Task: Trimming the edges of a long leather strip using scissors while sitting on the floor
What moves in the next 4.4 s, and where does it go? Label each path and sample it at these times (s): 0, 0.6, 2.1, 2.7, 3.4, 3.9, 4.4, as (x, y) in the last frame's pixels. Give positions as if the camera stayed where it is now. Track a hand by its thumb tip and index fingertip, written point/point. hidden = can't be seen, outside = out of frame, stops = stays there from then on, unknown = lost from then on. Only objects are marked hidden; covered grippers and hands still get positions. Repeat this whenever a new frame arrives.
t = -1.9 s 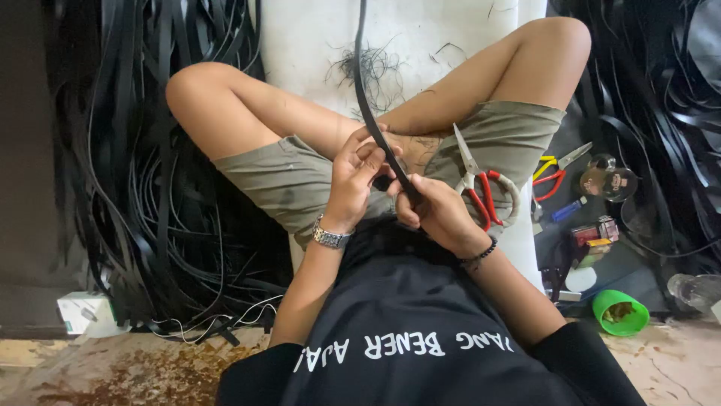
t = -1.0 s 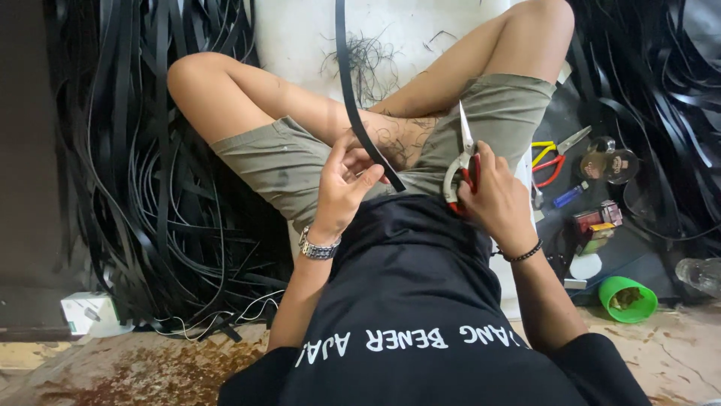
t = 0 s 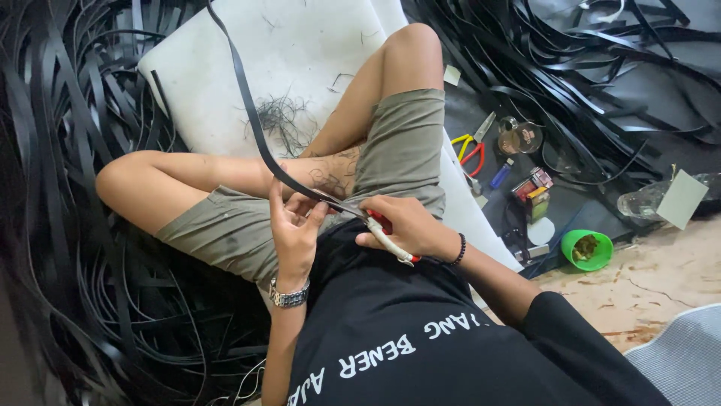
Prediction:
long black leather strip: (266, 156) (255, 162) (289, 179) (294, 177) (270, 186) (278, 189) (290, 188)
scissors with red and white handles: (375, 226) (371, 226) (369, 228) (367, 225) (362, 236) stops
left hand: (324, 204)/(279, 171) (318, 206)/(268, 173) (340, 220)/(293, 184) (331, 219)/(300, 184) (315, 216)/(266, 189) (323, 219)/(277, 190) (336, 222)/(291, 191)
right hand: (358, 240)/(362, 212) (357, 240)/(360, 215) (363, 231)/(368, 223) (357, 228)/(359, 224) (365, 243)/(353, 224) (364, 232)/(362, 226) (368, 223)/(366, 228)

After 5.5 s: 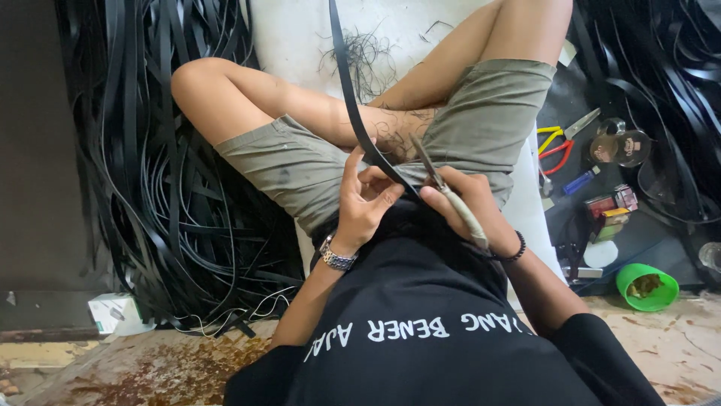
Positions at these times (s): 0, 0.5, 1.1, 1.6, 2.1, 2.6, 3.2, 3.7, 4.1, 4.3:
long black leather strip: (363, 136) (365, 134) (346, 143) (358, 146) (361, 147) (371, 140) (360, 147) (367, 148) (361, 146) (358, 141)
scissors with red and white handles: (444, 189) (443, 201) (445, 206) (428, 203) (424, 199) (440, 191) (438, 207) (427, 197) (432, 190) (441, 178)
left hand: (405, 188)/(369, 140) (372, 154)/(353, 113) (363, 158)/(329, 124) (386, 174)/(357, 139) (392, 178)/(365, 144) (382, 161)/(368, 135) (377, 164)/(349, 137) (391, 174)/(369, 148) (386, 171)/(361, 142) (366, 154)/(339, 128)
right hand: (425, 188)/(429, 191) (422, 205)/(431, 206) (430, 210)/(431, 195) (422, 203)/(425, 198) (427, 192)/(429, 194) (422, 195)/(431, 191) (429, 212)/(432, 195) (418, 203)/(429, 191) (416, 187)/(426, 184) (420, 178)/(422, 182)

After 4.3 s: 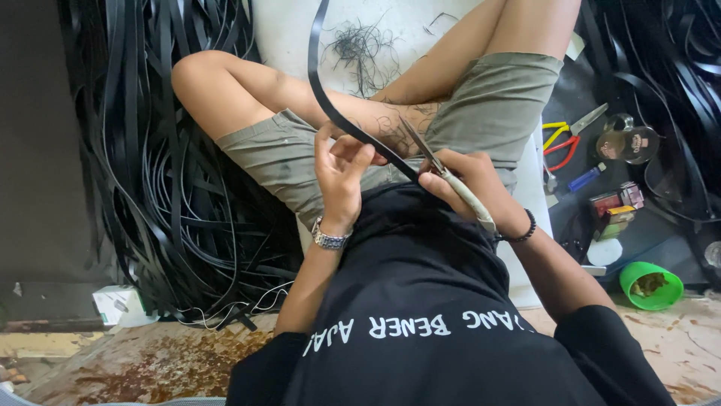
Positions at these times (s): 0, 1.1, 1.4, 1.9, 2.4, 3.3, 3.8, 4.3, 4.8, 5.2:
long black leather strip: (360, 135) (369, 140) (369, 140) (369, 140) (357, 141) (369, 144) (374, 141) (372, 142) (374, 142) (378, 144)
scissors with red and white handles: (444, 174) (434, 193) (432, 193) (442, 178) (454, 183) (428, 195) (438, 196) (432, 196) (429, 191) (443, 180)
left hand: (369, 148)/(341, 122) (384, 159)/(374, 146) (387, 164)/(374, 144) (393, 169)/(380, 149) (360, 147)/(348, 130) (398, 173)/(381, 153) (377, 154)/(369, 136) (385, 159)/(365, 138) (400, 168)/(382, 148) (401, 175)/(385, 153)
right hand: (423, 173)/(425, 177) (426, 194)/(436, 187) (425, 194)/(431, 188) (425, 178)/(431, 184) (438, 190)/(444, 190) (425, 189)/(431, 192) (420, 200)/(434, 203) (420, 199)/(427, 182) (422, 193)/(431, 187) (426, 180)/(439, 191)

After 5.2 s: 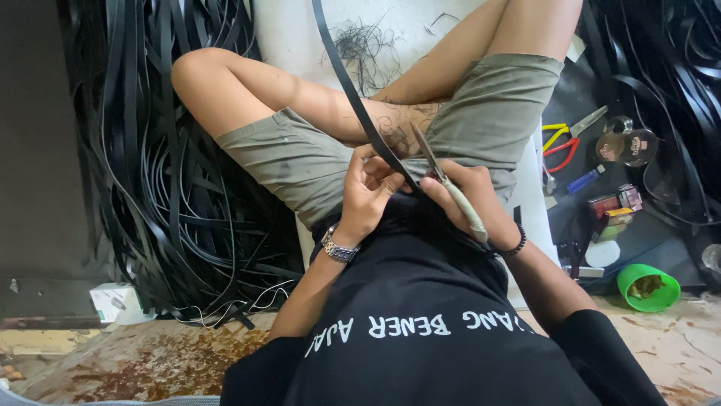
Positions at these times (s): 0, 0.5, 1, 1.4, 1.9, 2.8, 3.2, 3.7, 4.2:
long black leather strip: (379, 144) (373, 144) (374, 142) (373, 142) (382, 144) (371, 143) (373, 142) (391, 146) (362, 143)
scissors with red and white handles: (444, 180) (459, 184) (433, 192) (431, 191) (439, 189) (432, 192) (428, 190) (436, 187) (469, 186)
left hand: (402, 175)/(386, 153) (369, 142)/(354, 118) (393, 161)/(373, 143) (406, 172)/(389, 152) (406, 173)/(392, 149) (391, 162)/(372, 142) (397, 167)/(380, 145) (396, 164)/(390, 142) (366, 145)/(351, 128)
right hand: (426, 180)/(440, 192) (436, 180)/(445, 187) (427, 187)/(437, 188) (428, 185)/(435, 186) (419, 192)/(428, 192) (429, 189)/(438, 187) (423, 186)/(431, 188) (414, 183)/(421, 182) (448, 184)/(452, 182)

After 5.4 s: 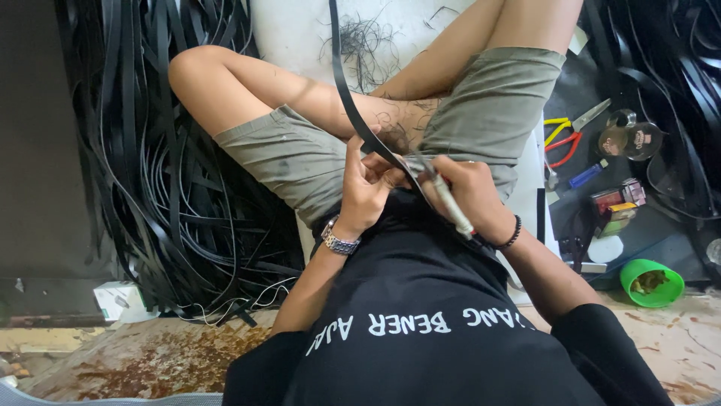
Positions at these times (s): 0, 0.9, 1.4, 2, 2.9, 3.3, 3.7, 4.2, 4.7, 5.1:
long black leather strip: (373, 142) (373, 140) (375, 142) (383, 172) (390, 188) (395, 163) (389, 156) (378, 135) (396, 143) (371, 129)
scissors with red and white handles: (437, 185) (431, 190) (428, 188) (465, 175) (454, 194) (454, 180) (437, 178) (460, 184) (461, 187) (451, 195)
left hand: (404, 169)/(375, 126) (384, 150)/(357, 124) (398, 164)/(375, 133) (382, 169)/(363, 171) (378, 196)/(377, 198) (414, 167)/(412, 157) (409, 168)/(407, 159) (355, 124)/(364, 126) (376, 124)/(368, 104) (360, 125)/(345, 103)
right hand: (426, 182)/(431, 180) (419, 190)/(424, 174) (416, 185)/(428, 180) (439, 169)/(446, 172) (429, 194)/(431, 190) (429, 177)/(433, 172) (425, 183)/(429, 176) (441, 190)/(448, 193) (439, 185)/(451, 197) (434, 198)/(445, 178)

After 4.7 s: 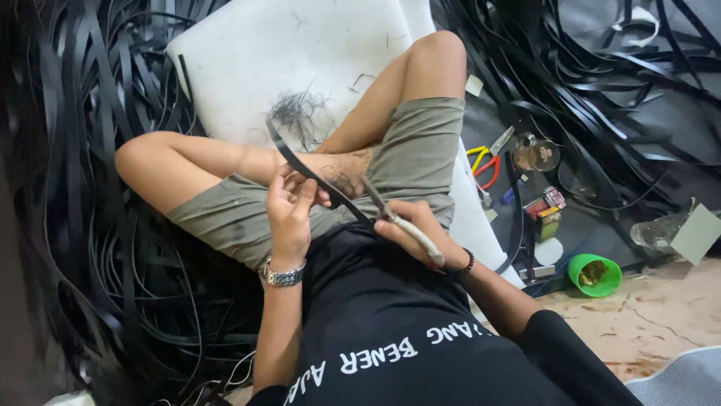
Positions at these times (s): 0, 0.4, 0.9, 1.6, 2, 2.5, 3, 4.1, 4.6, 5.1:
long black leather strip: (332, 192) (308, 183) (300, 184) (320, 194) (318, 191) (322, 191) (315, 197) (329, 196) (340, 195) (337, 197)
scissors with red and white handles: (394, 219) (391, 228) (382, 228) (376, 223) (379, 220) (384, 225) (395, 217) (380, 220) (389, 204) (378, 219)
left hand: (312, 178)/(303, 163) (297, 181)/(281, 165) (311, 189)/(300, 178) (333, 202)/(322, 196) (337, 205)/(324, 194) (318, 196)/(308, 183) (306, 191)/(293, 184) (345, 206)/(330, 184) (356, 212)/(342, 187) (318, 190)/(313, 180)
right hand: (375, 221)/(389, 229) (378, 234)/(383, 214) (372, 227)/(379, 223) (368, 222)/(376, 216) (369, 222)/(378, 217) (365, 225)/(373, 226) (380, 218)/(385, 217) (379, 213)/(384, 217) (369, 202)/(373, 202) (366, 222)/(370, 222)

